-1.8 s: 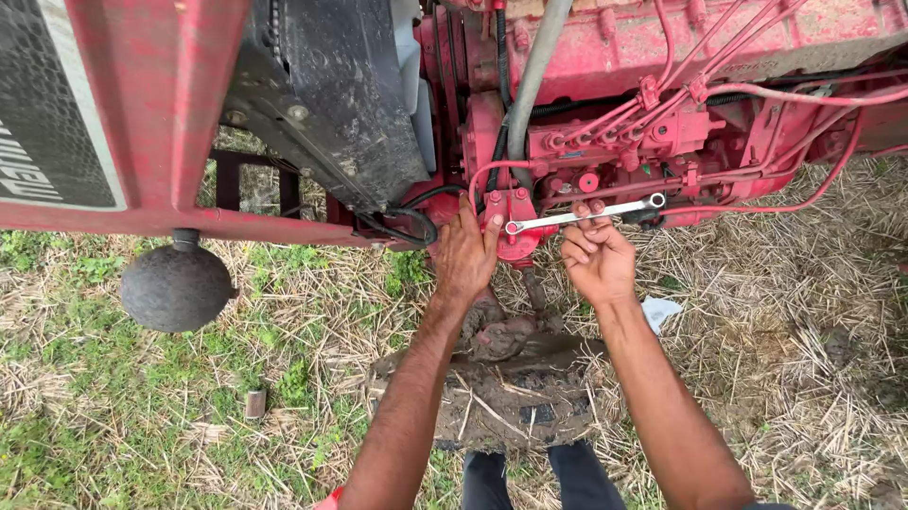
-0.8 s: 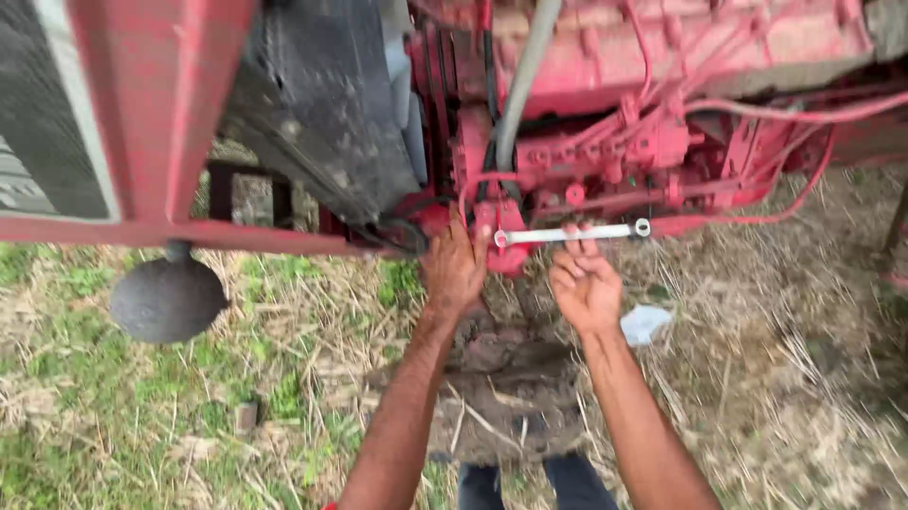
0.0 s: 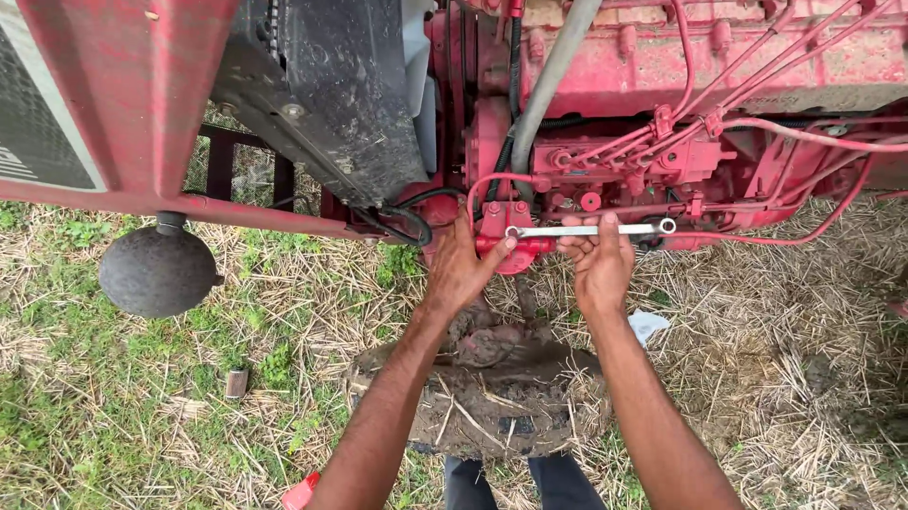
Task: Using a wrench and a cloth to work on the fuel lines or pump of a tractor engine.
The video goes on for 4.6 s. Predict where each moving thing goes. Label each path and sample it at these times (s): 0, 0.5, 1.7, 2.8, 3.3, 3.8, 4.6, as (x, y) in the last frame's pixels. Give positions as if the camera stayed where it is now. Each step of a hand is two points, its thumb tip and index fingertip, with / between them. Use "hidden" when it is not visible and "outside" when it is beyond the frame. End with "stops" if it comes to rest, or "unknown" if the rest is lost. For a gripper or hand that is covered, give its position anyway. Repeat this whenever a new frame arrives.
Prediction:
silver ring wrench: (590, 229) (586, 231) (583, 257) (577, 213) (584, 216) (581, 215) (585, 222)
left hand: (513, 243)/(460, 207) (511, 239)/(459, 207) (492, 230)/(456, 203) stops
right hand: (614, 217)/(591, 223) (602, 217)/(586, 222) (612, 285)/(615, 257) (612, 221)/(607, 201) (614, 229)/(612, 203) (609, 234)/(609, 204) (606, 236)/(613, 212)

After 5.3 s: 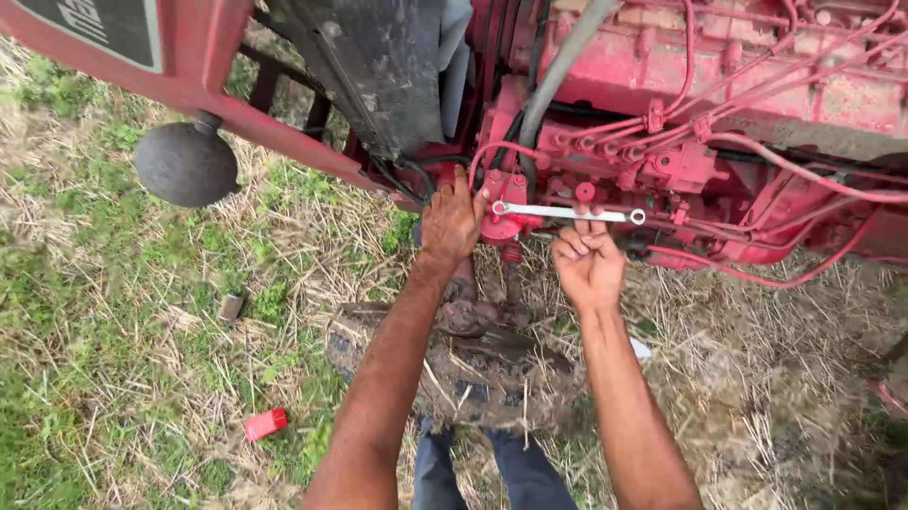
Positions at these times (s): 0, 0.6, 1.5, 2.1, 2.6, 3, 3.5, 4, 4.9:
silver ring wrench: (569, 213) (597, 222) (607, 297) (569, 235) (562, 244) (556, 248) (553, 247) (556, 253) (567, 221)
dark purple cloth: (417, 234) (505, 197) (528, 212) (468, 282) (486, 275) stops
left hand: (487, 194)/(458, 168) (469, 155)/(459, 147) (517, 235)/(515, 217) (479, 236)/(470, 233) (485, 228)/(479, 230) stops
right hand: (587, 241)/(597, 212) (627, 207)/(603, 199) (597, 298)/(579, 301) (548, 223)/(550, 236) (539, 231)/(542, 235) (530, 229)/(540, 233) (535, 228)/(552, 225) (536, 239)/(536, 242) (559, 237)/(569, 205)

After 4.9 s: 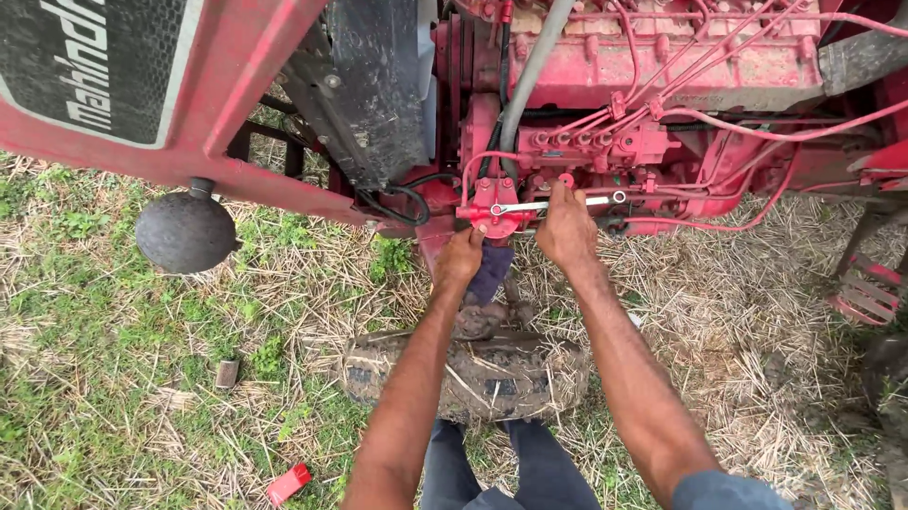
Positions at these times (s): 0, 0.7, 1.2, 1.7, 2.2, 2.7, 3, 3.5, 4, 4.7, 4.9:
silver ring wrench: (558, 204) (557, 205) (555, 196) (579, 242) (580, 267) (598, 288) (620, 283) (622, 315) (867, 398) outside outside
dark purple cloth: (490, 272) (493, 269) (470, 266) (487, 252) (468, 269) (519, 241) (502, 247) (581, 298) (833, 365) outside outside
left hand: (483, 225)/(478, 235) (483, 225)/(480, 237) (468, 221)/(460, 229) (494, 211)/(506, 199) (459, 260)/(461, 241) (470, 226)/(482, 205) (449, 236)/(464, 213) (565, 290)/(562, 275) (863, 323)/(843, 324) outside outside
right hand: (554, 220)/(555, 190) (551, 225)/(557, 187) (548, 171)/(561, 183) (583, 225)/(576, 238) (577, 253)/(571, 268) (594, 283)/(589, 293) (619, 279)/(609, 290) (624, 312)/(604, 312) (876, 442)/(848, 417) outside outside

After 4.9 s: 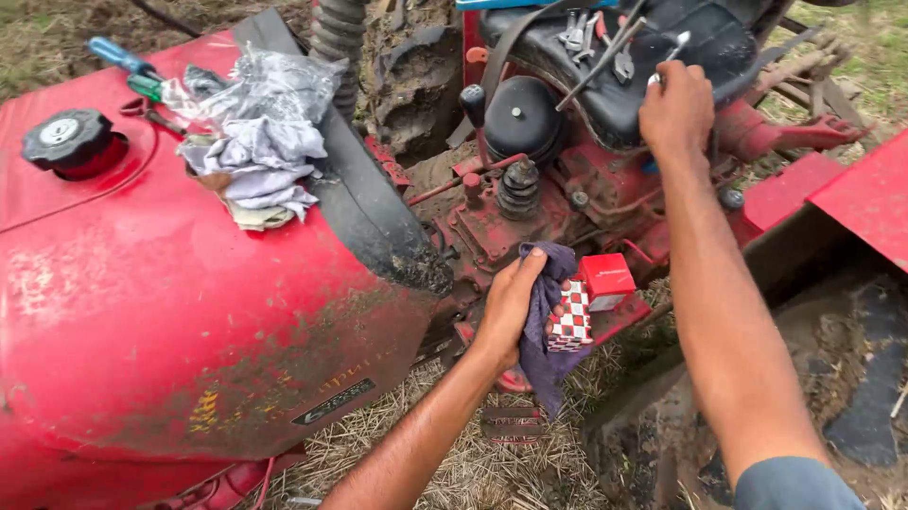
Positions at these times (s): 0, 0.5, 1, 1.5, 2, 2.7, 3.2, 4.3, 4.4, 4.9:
dark purple cloth: (546, 319) outside outside outside outside outside outside outside outside outside
left hand: (537, 251)/(559, 267) outside/(273, 479) outside outside outside outside outside outside outside outside
right hand: (653, 84)/(663, 68) (310, 509)/(301, 427) outside outside outside outside outside outside outside outside

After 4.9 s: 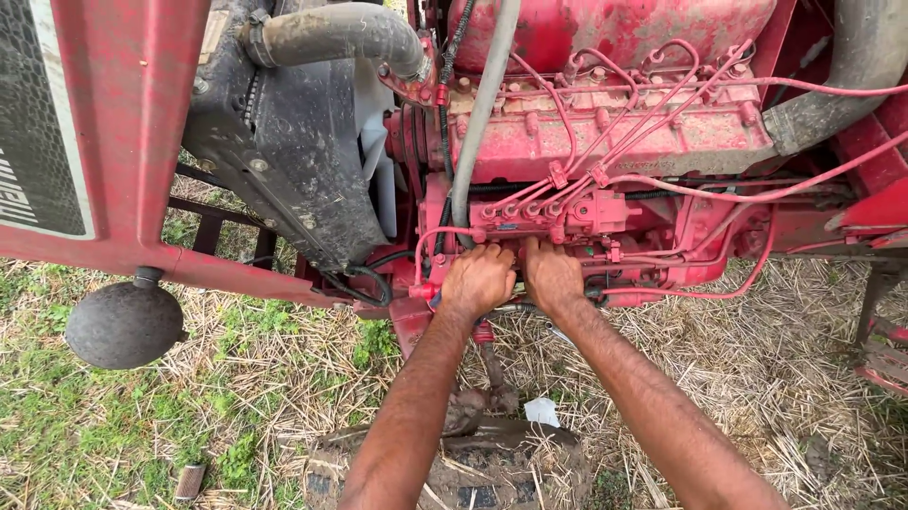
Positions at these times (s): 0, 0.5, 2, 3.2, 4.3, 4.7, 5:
dark purple cloth: (436, 302) (435, 301) (437, 301) (482, 322) (484, 310) (485, 307) (542, 311)
left hand: (509, 271)/(501, 262) (508, 271)/(501, 262) (511, 273)/(502, 264) (511, 274)/(509, 256) (525, 258)/(516, 251) (524, 257)/(512, 254) (534, 249)/(516, 264)
right hand: (530, 262)/(536, 250) (528, 262)/(539, 254) (518, 259)/(539, 261) (539, 277)/(553, 261) (585, 251)/(585, 205) (583, 256)/(584, 205) (585, 267)/(584, 208)

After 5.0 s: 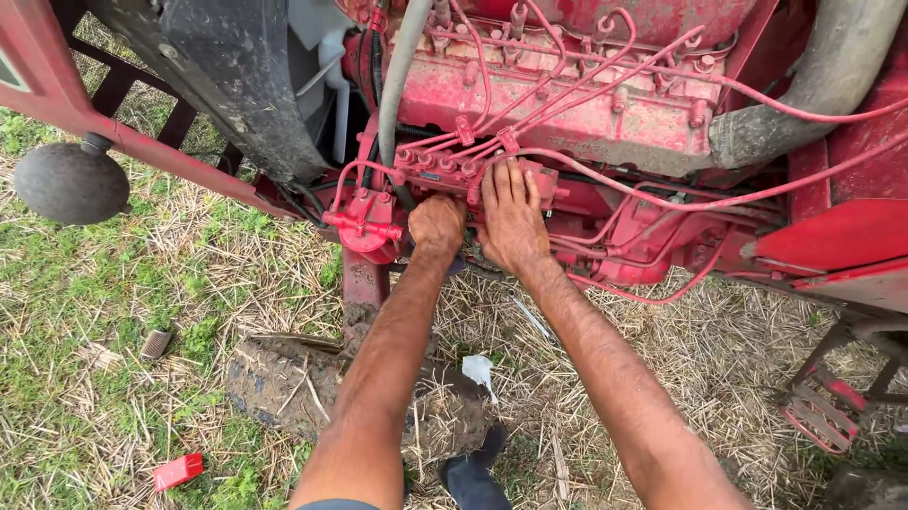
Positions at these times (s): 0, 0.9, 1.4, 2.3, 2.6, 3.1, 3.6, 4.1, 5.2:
dark purple cloth: (454, 264) (390, 247) (443, 256) (428, 251) (394, 253) (395, 256) (389, 259) (384, 259) (456, 299)
left hand: (461, 202)/(442, 212) (446, 209)/(435, 200) (451, 204)/(437, 208) (446, 210)/(444, 199) (430, 208)/(430, 202) (417, 210)/(414, 204) (417, 209)/(413, 203) (410, 211)/(408, 204) (459, 299)/(460, 293)
right hand: (484, 226)/(490, 166) (485, 225)/(484, 171) (480, 223)/(484, 167) (483, 199)/(485, 162) (475, 227)/(473, 214) (446, 204)/(442, 202) (451, 202)/(443, 201) (451, 218)/(451, 213) (489, 270)/(491, 254)

